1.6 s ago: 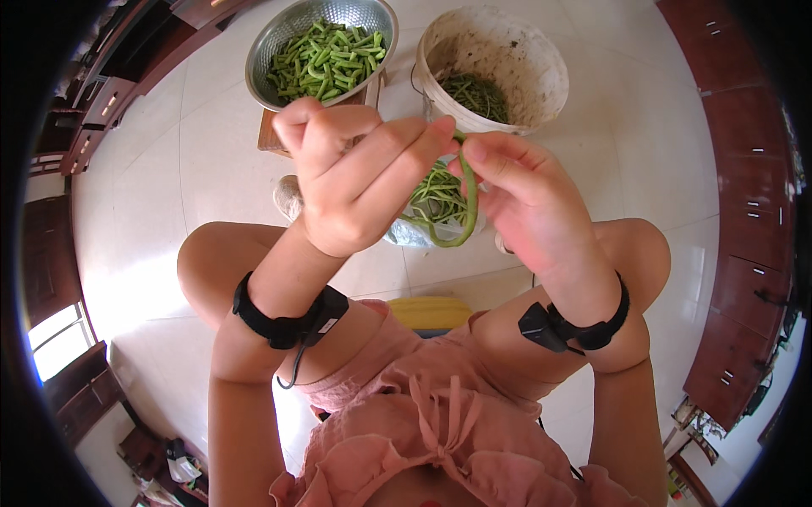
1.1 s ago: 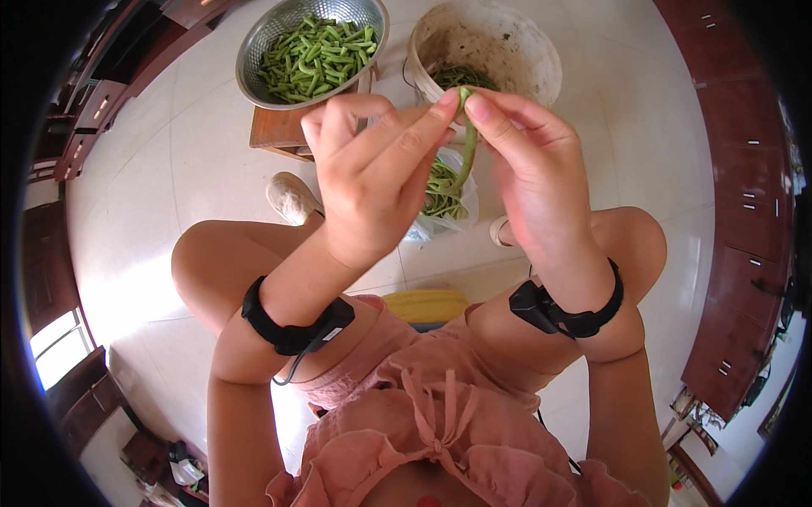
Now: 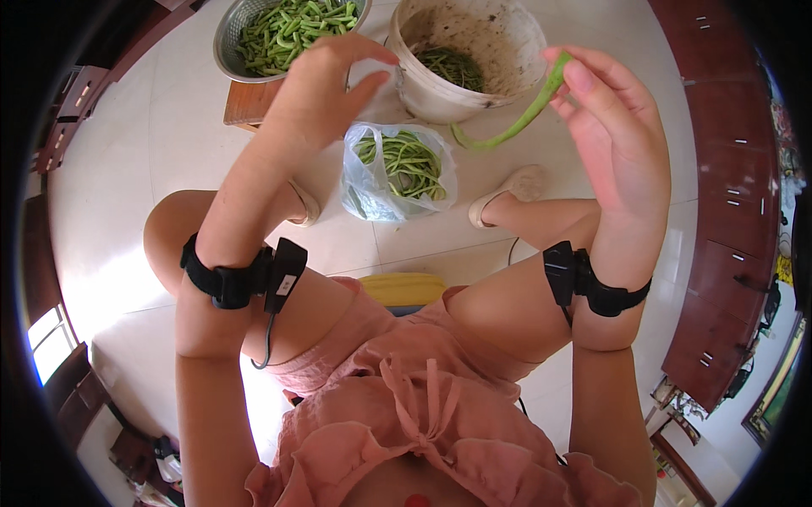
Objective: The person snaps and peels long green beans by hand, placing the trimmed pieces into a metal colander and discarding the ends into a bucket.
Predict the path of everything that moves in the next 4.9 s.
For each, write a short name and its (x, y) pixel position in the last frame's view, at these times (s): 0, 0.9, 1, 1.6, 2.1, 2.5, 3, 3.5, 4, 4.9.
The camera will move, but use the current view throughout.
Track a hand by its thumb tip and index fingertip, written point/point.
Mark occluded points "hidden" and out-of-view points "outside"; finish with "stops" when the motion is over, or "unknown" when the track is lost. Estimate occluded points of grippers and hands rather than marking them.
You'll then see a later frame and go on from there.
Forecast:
long thin green bean: (518, 125) (472, 99) (485, 95) (570, 71) (616, 81) (663, 113) (566, 79) (475, 25) (457, 37) (525, 24)
left hand: (379, 76)/(391, 59) (437, 122)/(476, 80) (427, 114)/(469, 71) (424, 144)/(442, 99) (437, 171)/(451, 151) (457, 181)/(470, 156) (396, 117)/(412, 111) (196, 76)/(229, 57) (199, 68)/(228, 79) (211, 43)/(218, 69)
right hand: (576, 77)/(546, 51) (591, 58)/(563, 40) (615, 60)/(583, 41) (754, 99)/(732, 85) unknown

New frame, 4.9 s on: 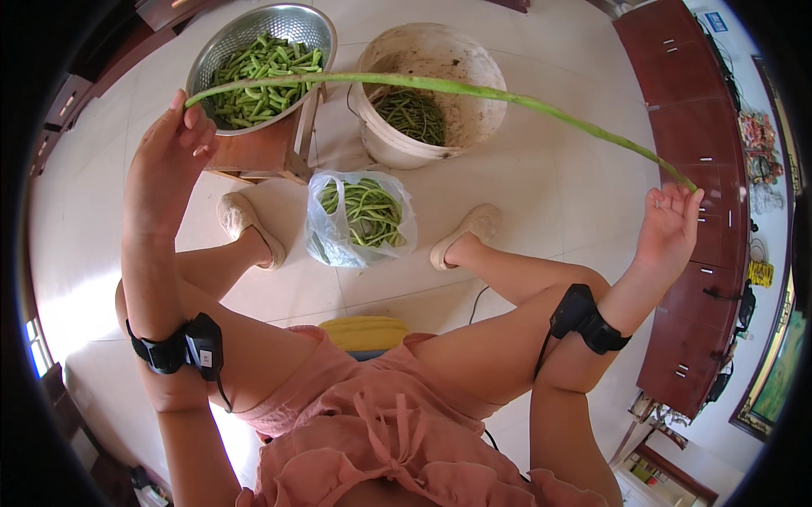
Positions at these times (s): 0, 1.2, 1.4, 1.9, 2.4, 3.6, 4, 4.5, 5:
long thin green bean: (476, 91) (486, 109) hidden hidden hidden hidden hidden hidden hidden
thick pale green bean: hidden hidden hidden hidden hidden hidden (353, 214) (375, 215) (399, 168)
left hand: (179, 98)/(186, 126) (305, 32)/(315, 25) (383, 117)/(372, 74) (331, 181)/(342, 159) (318, 239)/(319, 221) (304, 259)/(306, 243) (303, 250)/(303, 236) (314, 236)/(316, 219) (312, 232)/(317, 217)
right hand: (701, 196)/(688, 190) (626, 132)/(636, 119) (490, 159)/(501, 127) (403, 201)/(411, 192) (372, 220)/(369, 209) (334, 242)/(333, 241) (353, 229)/(353, 225) (396, 196)/(382, 189) (441, 162)/(426, 147)

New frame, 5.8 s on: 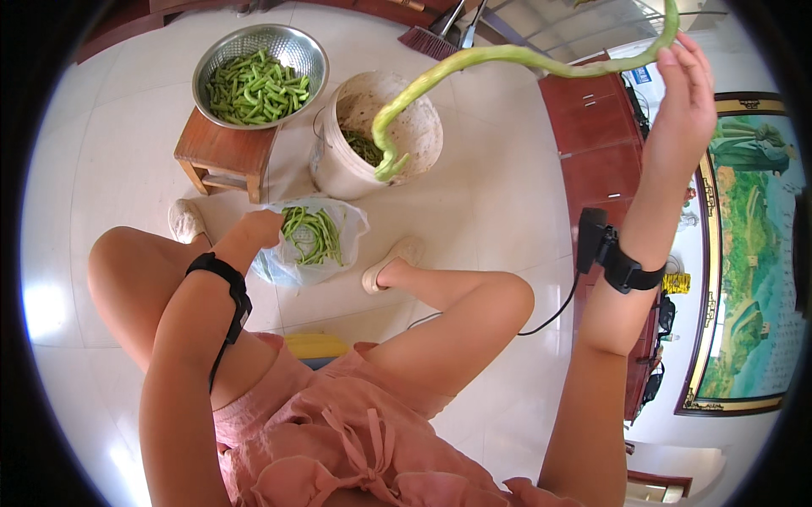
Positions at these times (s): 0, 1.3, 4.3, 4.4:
thick pale green bean: (533, 60) (626, 26) outside outside
left hand: (272, 237)/(276, 230) (267, 240)/(269, 230) (479, 28)/(523, 74) (477, 28)/(523, 74)

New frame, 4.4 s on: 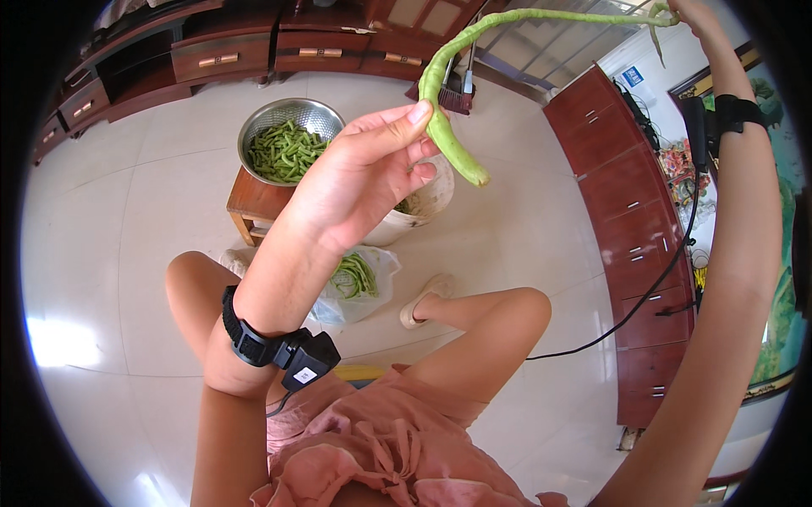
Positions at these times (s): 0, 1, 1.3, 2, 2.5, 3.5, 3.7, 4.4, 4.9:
thick pale green bean: (527, 14) (478, 184) (410, 230) (398, 245) (407, 260) (431, 222) stops
small bean tip: hidden hidden hidden hidden hidden (407, 227) (409, 217) (419, 173) hidden
left hand: (406, 104)/(441, 119) (418, 189)/(413, 182) (393, 226)/(389, 223) (394, 237)/(390, 236) (388, 263)/(392, 252) (403, 240)/(411, 220) (408, 235)/(414, 210) (407, 181)/(422, 162) (429, 235)/(437, 213)
right hand: outside/(671, 1) (457, 243)/(461, 237) (422, 233)/(427, 191) (404, 235)/(408, 224) (408, 261)/(406, 252) (451, 239)/(448, 225) (455, 242)/(452, 227) (452, 249)/(450, 238) (444, 231)/(445, 218)

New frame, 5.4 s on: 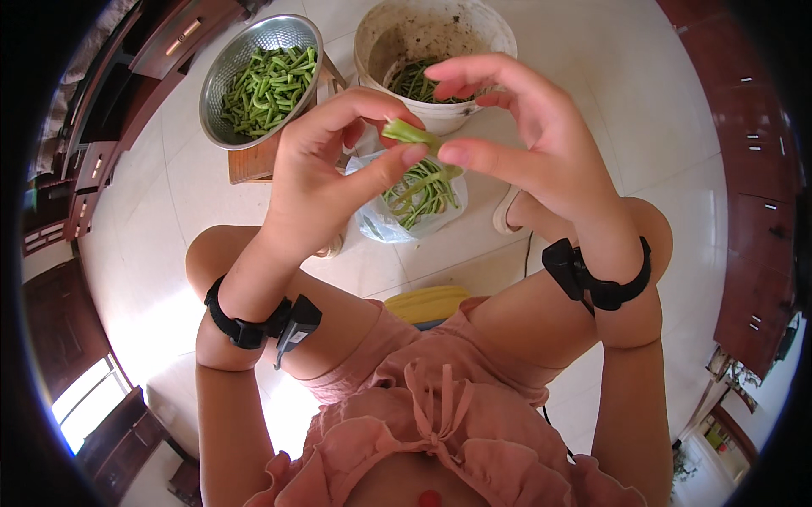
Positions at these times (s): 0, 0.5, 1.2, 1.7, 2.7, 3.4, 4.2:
thick pale green bean: (429, 158) (442, 164) (413, 296) (438, 239) (413, 231) (442, 181) (422, 223)
short pale bean segment: hidden hidden hidden hidden (341, 250) (256, 191) (226, 238)
left hand: (412, 161)/(405, 122) (356, 186)/(354, 151) (387, 315)/(394, 292) (380, 268)/(386, 242) (383, 264)/(376, 241) (335, 196)/(329, 167) (336, 224)/(327, 202)
right hand: (440, 159)/(434, 108) (421, 188)/(422, 164) (433, 308)/(429, 300) (435, 269)/(420, 252) (420, 253)/(405, 237) (448, 170)/(433, 154) (386, 247)/(367, 208)

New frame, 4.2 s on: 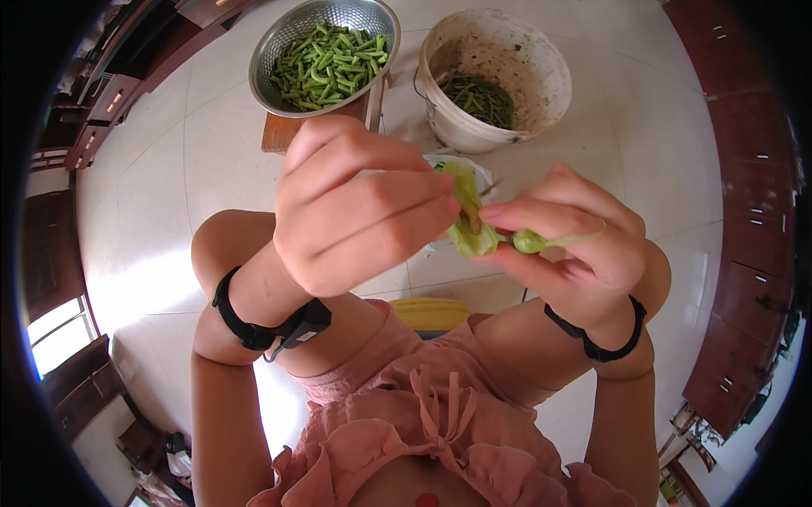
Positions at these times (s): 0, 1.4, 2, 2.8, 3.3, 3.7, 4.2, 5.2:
thick pale green bean: (527, 241) (522, 227) (513, 228) (506, 144) (471, 152) (471, 173) (454, 170) (398, 163)
short pale bean segment: (467, 213) (488, 221) (475, 218) (313, 33) (326, 27) stops
left hand: (435, 221)/(448, 198) (440, 234)/(459, 217) (422, 227)/(443, 215) (300, 45)/(289, 10) (430, 135)/(432, 100) (464, 188)/(469, 160) (457, 178)/(461, 157) (396, 102)/(412, 90)
right hand: (476, 255)/(488, 215) (497, 251)/(493, 215) (490, 248)/(493, 230) (525, 75)/(528, 72) (504, 111)/(509, 90) (495, 173)/(487, 136) (508, 137)/(514, 128) (525, 83)/(532, 54)

